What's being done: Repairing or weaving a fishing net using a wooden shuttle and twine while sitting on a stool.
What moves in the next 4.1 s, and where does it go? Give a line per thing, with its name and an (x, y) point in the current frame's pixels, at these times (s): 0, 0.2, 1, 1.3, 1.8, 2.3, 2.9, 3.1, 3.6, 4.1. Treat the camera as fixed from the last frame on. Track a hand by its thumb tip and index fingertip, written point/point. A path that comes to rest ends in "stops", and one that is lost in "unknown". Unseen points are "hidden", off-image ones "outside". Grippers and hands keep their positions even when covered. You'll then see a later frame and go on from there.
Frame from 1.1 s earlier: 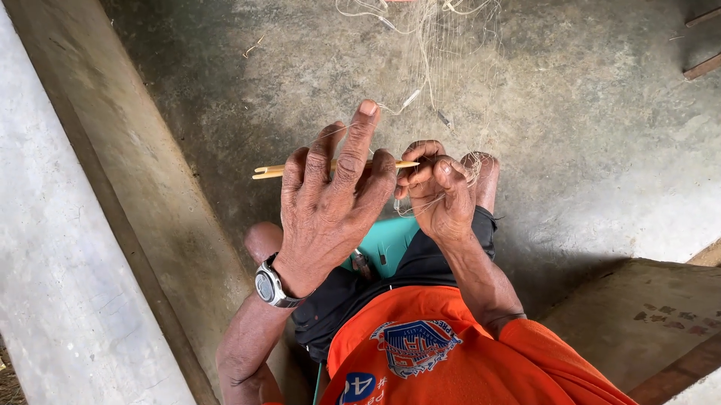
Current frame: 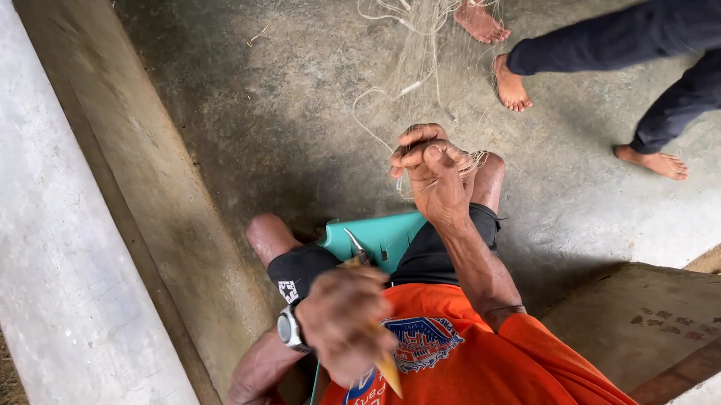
yellow wooden netting shuttle: (370, 332) (362, 250) (366, 294) (257, 311) (308, 145) (287, 135) (327, 271) (412, 330) (450, 280) (476, 283)
white fishing net with weighted cord: (434, 84) (438, 81) (435, 86) (425, 87) (411, 84) (425, 82) (500, 150) (510, 164) (508, 172) (513, 172)
left hand: (378, 333)/(377, 318) (360, 238)/(356, 214) (374, 279)/(389, 271) (308, 296)/(327, 292) (341, 141)/(346, 98) (335, 130)/(342, 122) (375, 244)/(353, 189) (422, 346)/(415, 281) (440, 293)/(445, 281) (478, 289)/(478, 273)
right hand: (429, 152)/(404, 162) (431, 155)/(407, 167) (427, 170)/(404, 177) (418, 161)/(398, 154) (413, 165)/(389, 155) (465, 166)/(453, 141) (498, 223)/(478, 199) (509, 229)/(486, 207) (502, 251)/(475, 227) (488, 249)/(465, 229)

